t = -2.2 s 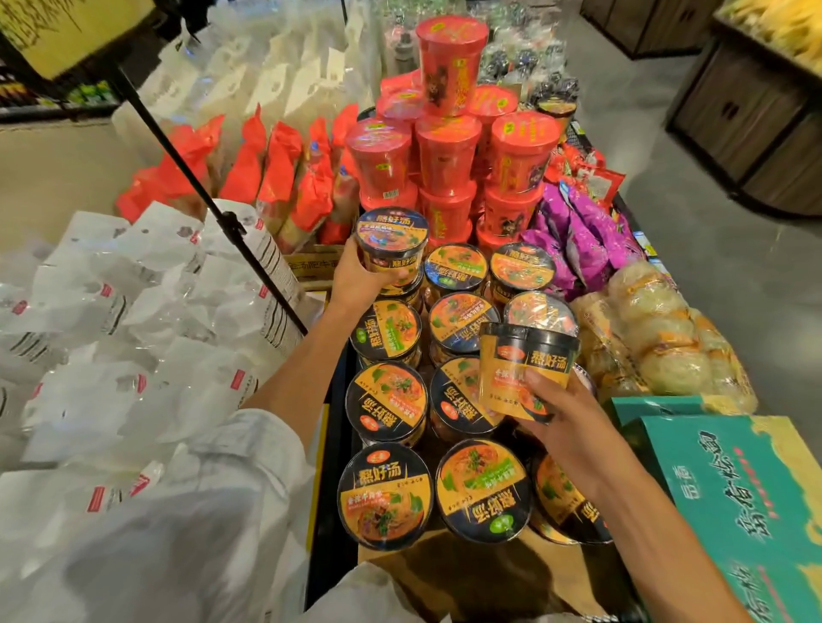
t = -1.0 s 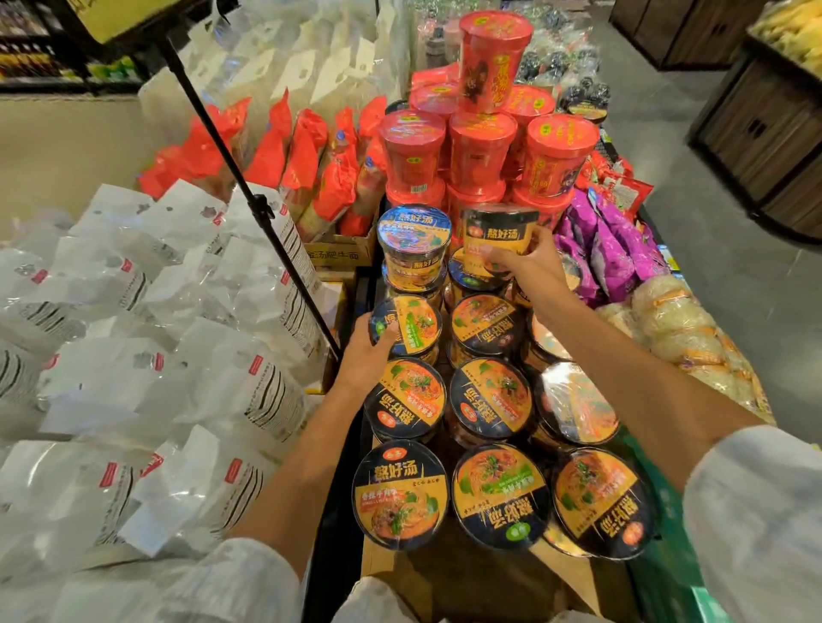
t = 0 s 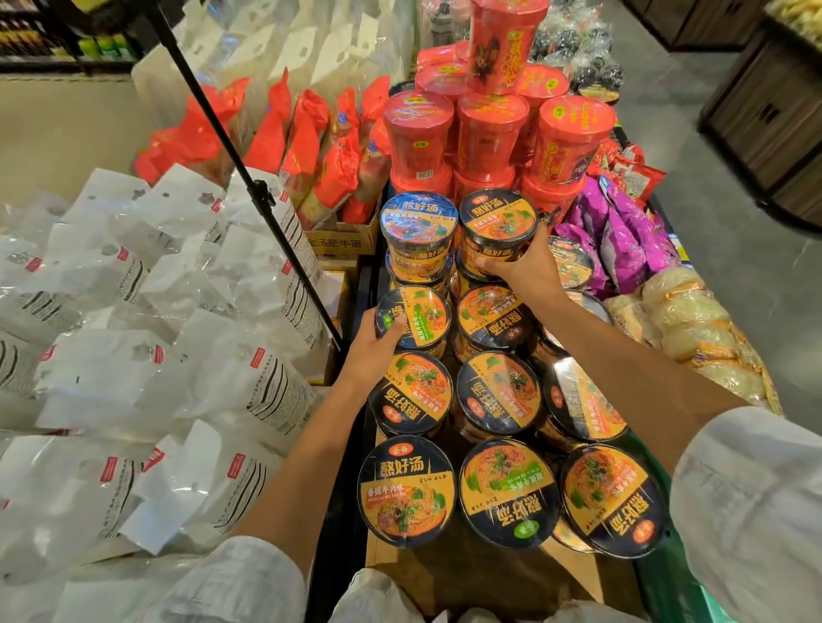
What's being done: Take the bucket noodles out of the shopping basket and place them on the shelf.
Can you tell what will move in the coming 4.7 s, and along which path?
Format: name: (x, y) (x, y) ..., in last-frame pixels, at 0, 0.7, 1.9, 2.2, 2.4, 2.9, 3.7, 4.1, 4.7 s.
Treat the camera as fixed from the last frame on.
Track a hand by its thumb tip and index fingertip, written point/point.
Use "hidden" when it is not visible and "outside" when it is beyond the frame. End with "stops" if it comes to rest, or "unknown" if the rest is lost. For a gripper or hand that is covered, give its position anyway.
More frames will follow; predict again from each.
left hand: (401, 315)/(389, 308) (399, 311)/(379, 305) outside outside outside outside outside outside outside
right hand: (475, 258)/(521, 224) (501, 284)/(522, 267) outside outside outside outside outside outside outside

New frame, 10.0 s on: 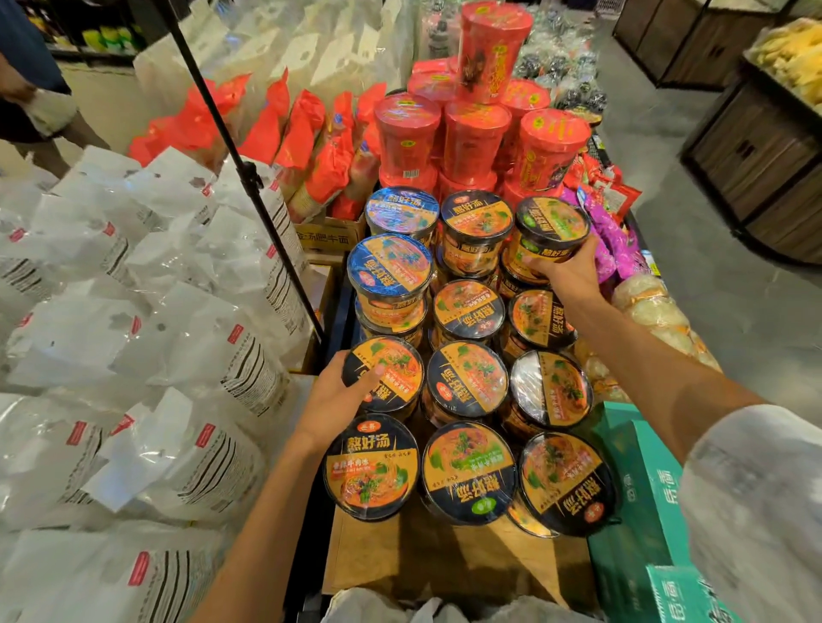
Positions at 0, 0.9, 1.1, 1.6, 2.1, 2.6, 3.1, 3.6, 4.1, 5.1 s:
left hand: (382, 363)/(371, 355) (378, 361)/(341, 336) (361, 387)/(323, 354) outside outside outside outside outside outside outside
right hand: (522, 255)/(579, 233) (534, 339)/(552, 312) (518, 396)/(532, 349) outside/(362, 578) outside outside outside outside outside outside

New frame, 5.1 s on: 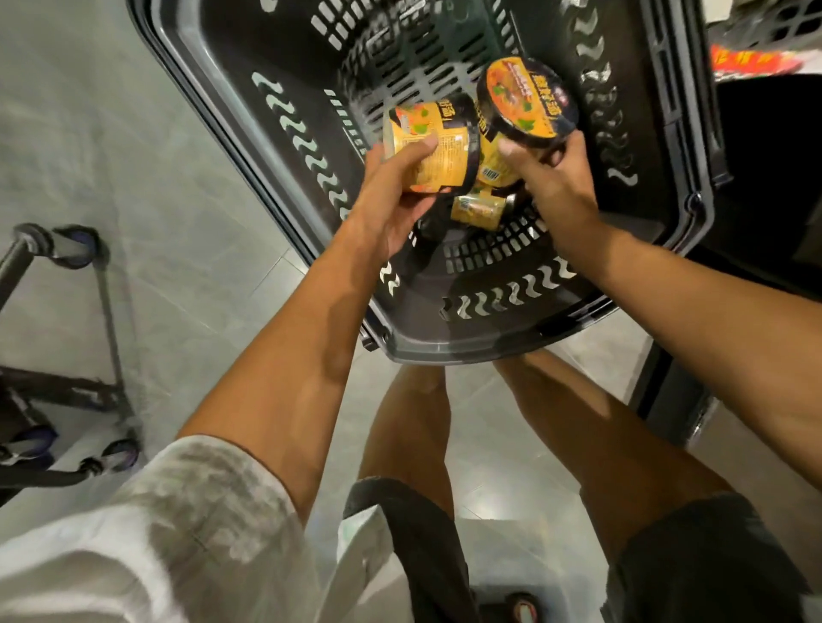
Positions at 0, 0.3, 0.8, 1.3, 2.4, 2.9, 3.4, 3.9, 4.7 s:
black and yellow noodle cup: (432, 145) (442, 166) (401, 99) hidden hidden hidden hidden hidden hidden
black and yellow noodle cup: (524, 113) (545, 126) outside hidden hidden hidden hidden hidden hidden
left hand: (436, 150)/(413, 153) (449, 186)/(421, 163) (484, 223)/(281, 63) unknown
right hand: (500, 158)/(531, 130) (525, 167)/(554, 139) unknown

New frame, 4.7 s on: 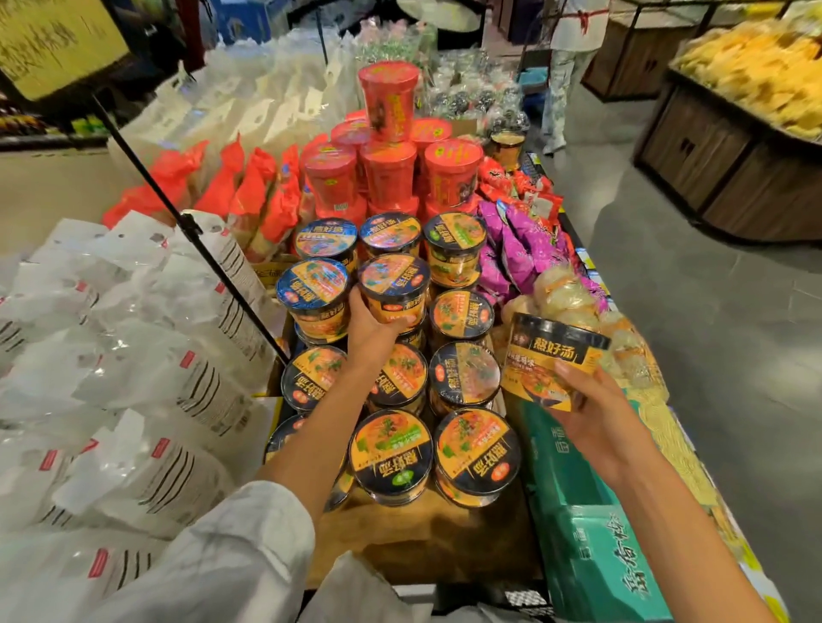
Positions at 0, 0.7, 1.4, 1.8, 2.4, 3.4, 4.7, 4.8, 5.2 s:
black and yellow noodle cup: (551, 362) (533, 355) (501, 334) (480, 291) (468, 292) stops
left hand: (414, 314)/(362, 282) (413, 321)/(363, 283) (375, 337)/(355, 315) (318, 373)/(284, 355) (319, 372)/(287, 358) (317, 375)/(282, 359) outside outside outside
right hand: (551, 367)/(550, 349) (532, 361)/(541, 341) (497, 338)/(501, 321) (456, 308)/(492, 280) (445, 324)/(484, 283) (459, 355)/(477, 331) outside outside outside

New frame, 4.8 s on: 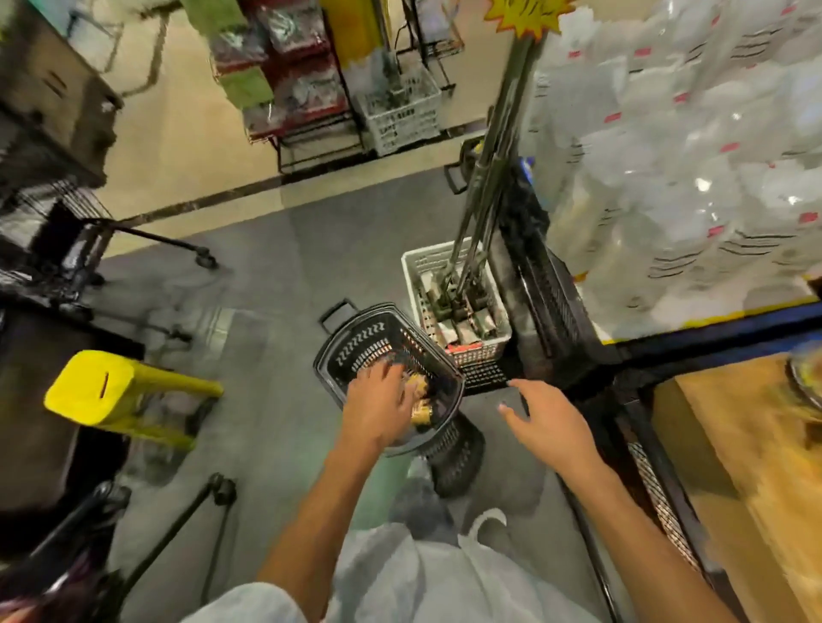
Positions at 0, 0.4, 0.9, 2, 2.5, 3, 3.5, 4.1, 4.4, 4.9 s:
black and yellow noodle cup: (416, 385) (416, 385) (416, 385) (401, 378) (372, 351) (373, 278) (453, 301) (745, 423) outside outside
noodle cup with green label: (423, 412) (423, 412) (423, 412) (415, 406) (412, 366) (444, 298) (539, 345) outside outside outside
left hand: (413, 381)/(400, 372) (364, 378)/(355, 382) (376, 377)/(371, 377) (407, 386)/(399, 379) (374, 354)/(371, 355) (373, 285)/(384, 291) (447, 308)/(465, 304) (737, 421)/(745, 419) outside outside
right hand: (498, 405)/(511, 381) (421, 382)/(432, 380) (391, 392)/(394, 403) (409, 396)/(407, 408) (409, 362)/(406, 364) (439, 294)/(440, 295) (525, 342)/(545, 333) outside outside outside

